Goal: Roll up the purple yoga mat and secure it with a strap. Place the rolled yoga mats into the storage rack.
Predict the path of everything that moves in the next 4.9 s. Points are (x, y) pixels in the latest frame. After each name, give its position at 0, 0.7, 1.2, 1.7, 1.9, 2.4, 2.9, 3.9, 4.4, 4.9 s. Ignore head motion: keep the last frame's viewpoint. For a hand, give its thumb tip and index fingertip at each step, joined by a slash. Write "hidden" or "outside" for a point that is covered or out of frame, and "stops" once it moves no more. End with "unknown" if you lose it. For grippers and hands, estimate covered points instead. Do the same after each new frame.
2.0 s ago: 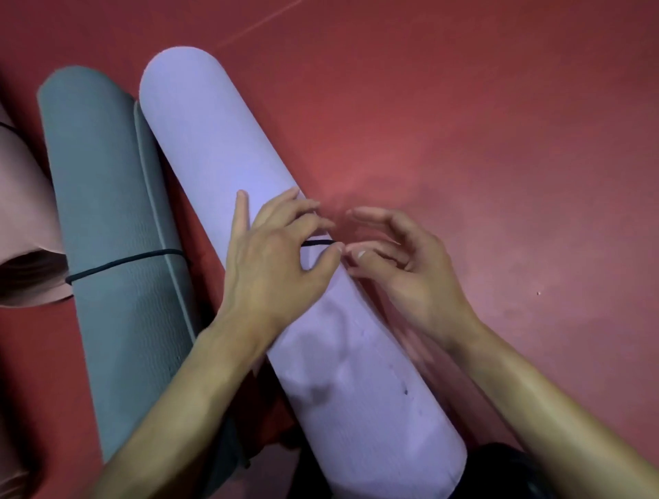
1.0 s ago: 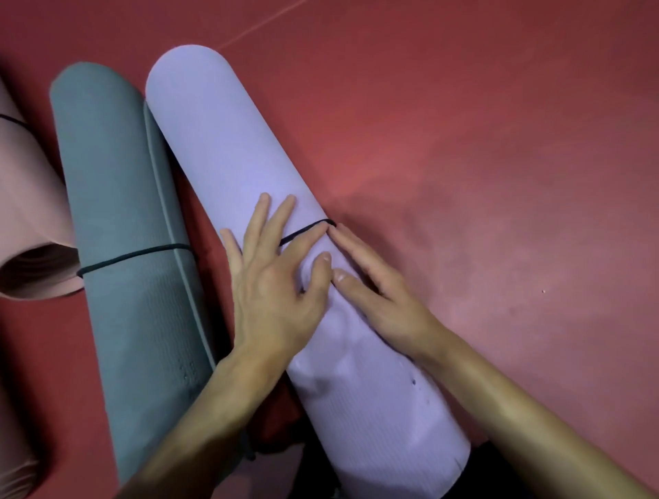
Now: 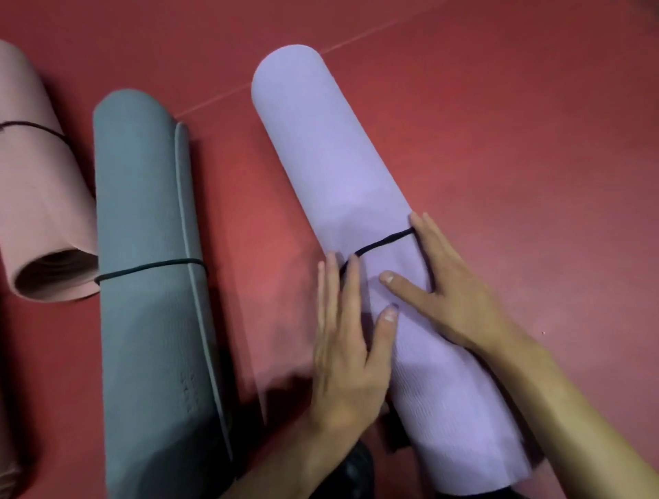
purple rolled yoga mat: (381, 255) (336, 260) (336, 250) (269, 246) (245, 246) (257, 243) (264, 240) (270, 231) (253, 220) (212, 211)
gray-green rolled yoga mat: (152, 276) (152, 276) (152, 276) (152, 276) (152, 276) (152, 276) (152, 276) (165, 266) (149, 249) (101, 247)
left hand: (388, 305)/(352, 257) (310, 264)/(279, 238) (301, 227)/(276, 213) (242, 228)/(231, 223) (216, 226)/(212, 224) (196, 207)/(194, 187) (170, 205)/(151, 177) (183, 203)/(87, 157) (162, 195)/(49, 141) (113, 156)/outside
right hand: (390, 275)/(409, 213) (327, 300)/(369, 211) (318, 258)/(359, 207) (250, 261)/(298, 205) (221, 264)/(270, 213) (198, 209)/(261, 143) (200, 210)/(261, 143) (196, 171)/(267, 124) (172, 159)/(248, 91) (117, 116)/(202, 7)

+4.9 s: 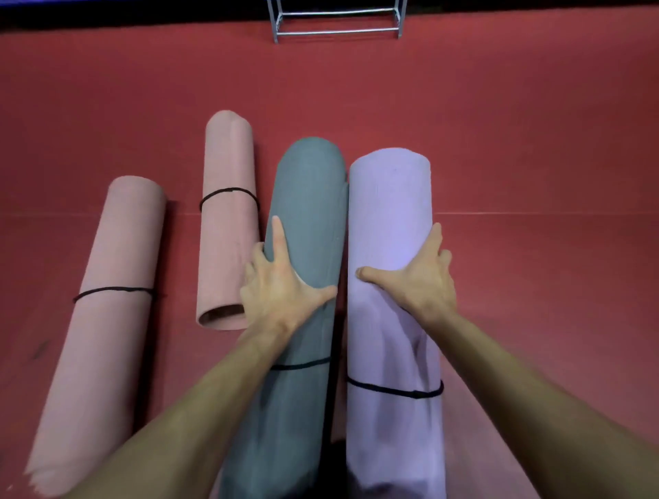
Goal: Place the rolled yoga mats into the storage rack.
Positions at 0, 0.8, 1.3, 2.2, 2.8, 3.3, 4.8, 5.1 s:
purple rolled yoga mat: (393, 360) hidden outside outside outside outside outside outside
gray-green rolled yoga mat: (297, 340) outside outside outside outside outside outside outside
left hand: (339, 288)/(273, 217) outside outside outside outside outside outside outside
right hand: (361, 272)/(440, 221) outside outside outside outside outside outside outside

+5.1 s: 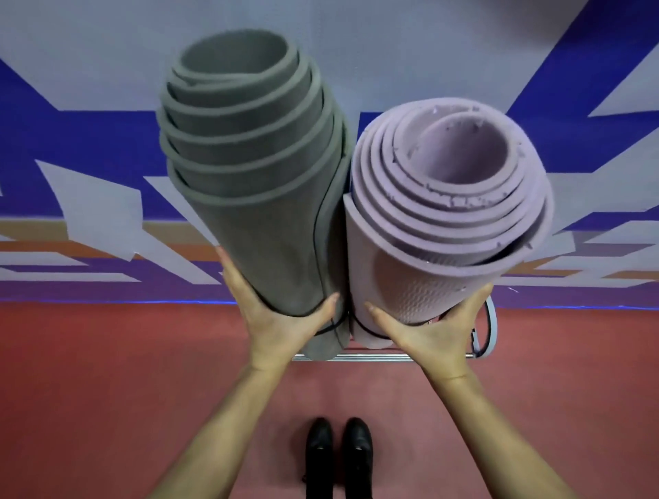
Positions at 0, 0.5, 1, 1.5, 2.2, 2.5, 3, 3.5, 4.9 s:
purple rolled yoga mat: (422, 247) (395, 270) (379, 290) (370, 302) (372, 304) (374, 311) (381, 304) (377, 313) (356, 308)
gray-green rolled yoga mat: (278, 211) (281, 247) (299, 275) (303, 273) (315, 276) (322, 280) (328, 271) (316, 313) (295, 310)
left hand: (332, 292)/(234, 244) (339, 298)/(239, 256) (333, 309)/(260, 268) (341, 286)/(271, 230) (335, 276)/(315, 231) (339, 281)/(320, 242) (353, 305)/(339, 270) (330, 348)/(325, 324) (291, 338)/(297, 323)
right hand: (370, 296)/(456, 257) (356, 312)/(433, 269) (359, 312)/(436, 268) (364, 326)/(389, 286) (368, 334)/(382, 303) (369, 333)/(385, 316) (382, 332)/(388, 301) (381, 354)/(375, 323) (358, 338)/(353, 313)

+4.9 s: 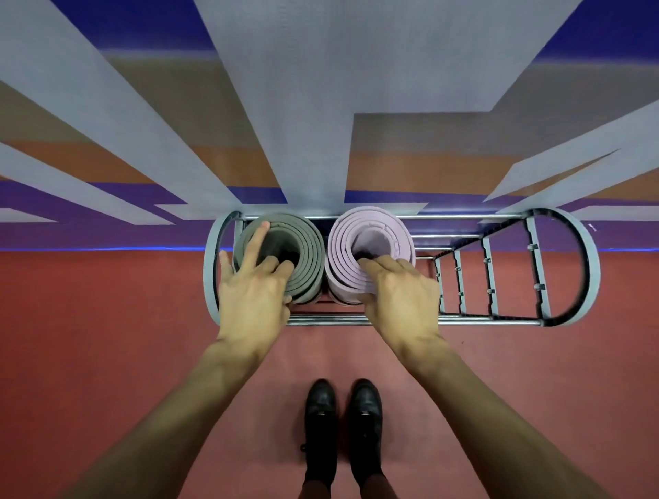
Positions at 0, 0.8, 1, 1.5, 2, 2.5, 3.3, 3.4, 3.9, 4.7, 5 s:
purple rolled yoga mat: (367, 255) (350, 265) (351, 262) (352, 255) stops
gray-green rolled yoga mat: (281, 259) (266, 273) (266, 272) (281, 260) stops
left hand: (269, 305)/(276, 281) (270, 318)/(263, 277) (286, 302)/(261, 260) (290, 292)/(265, 253) (289, 292)/(270, 257) (294, 300)/(263, 259) (292, 403)/(257, 346) (292, 430)/(260, 370) outside outside outside
right hand: (374, 302)/(366, 264) (335, 313)/(340, 275) (322, 295)/(338, 261) (334, 290)/(334, 256) (327, 296)/(329, 265) (315, 313)/(335, 266) (305, 389)/(305, 330) (305, 407)/(301, 352) outside outside outside

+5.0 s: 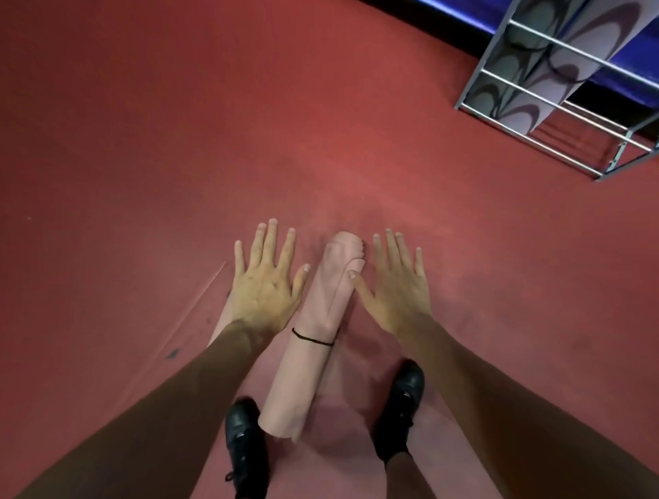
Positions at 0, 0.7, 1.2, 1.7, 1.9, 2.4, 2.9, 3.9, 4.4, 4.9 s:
pink rolled yoga mat: (220, 327) (220, 327) (220, 327) (231, 316) (238, 312) (268, 287) (275, 285) (223, 257) (266, 204) (198, 193)
pink rolled yoga mat: (313, 335) (313, 335) (313, 335) (313, 335) (316, 328) (319, 317) (322, 314) (312, 326) (365, 291) (349, 297)
left hand: (303, 264)/(287, 230) (232, 258)/(232, 231) (264, 266)/(263, 247) (266, 287)/(263, 279) (267, 285)/(268, 279) (304, 262)/(305, 250) (312, 264)/(306, 261) (288, 262)/(283, 257) (349, 238)/(328, 218) (320, 257)/(309, 237)
right hand: (353, 270)/(378, 234) (280, 261)/(308, 238) (293, 263)/(311, 242) (303, 273)/(317, 252) (308, 273)/(322, 252) (331, 252)/(345, 234) (332, 243)/(346, 230) (318, 278)/(324, 261) (368, 259)/(384, 243) (328, 296)/(360, 265)

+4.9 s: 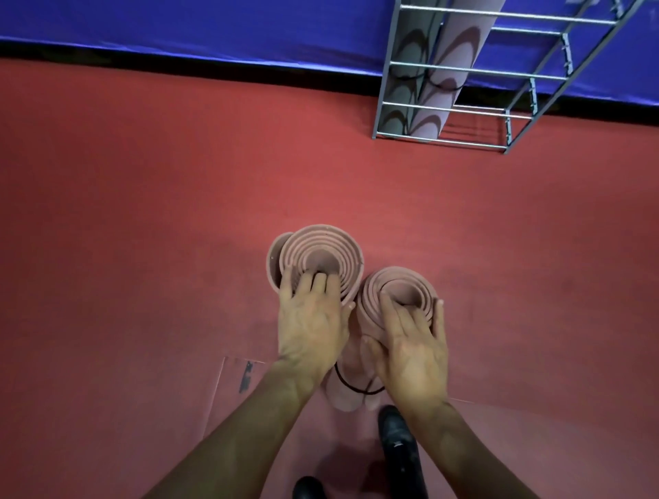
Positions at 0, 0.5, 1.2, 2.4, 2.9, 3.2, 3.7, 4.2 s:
pink rolled yoga mat: (319, 273) (347, 258) (367, 237) outside outside outside hidden hidden
pink rolled yoga mat: (383, 329) (399, 317) (412, 306) (606, 51) outside outside outside outside
left hand: (350, 302)/(330, 288) (372, 278)/(340, 282) (374, 288)/(373, 254) (554, 20)/outside outside outside outside outside
right hand: (371, 336)/(390, 293) (386, 309)/(401, 287) (396, 313)/(408, 286) (586, 61)/(590, 39) outside outside outside outside

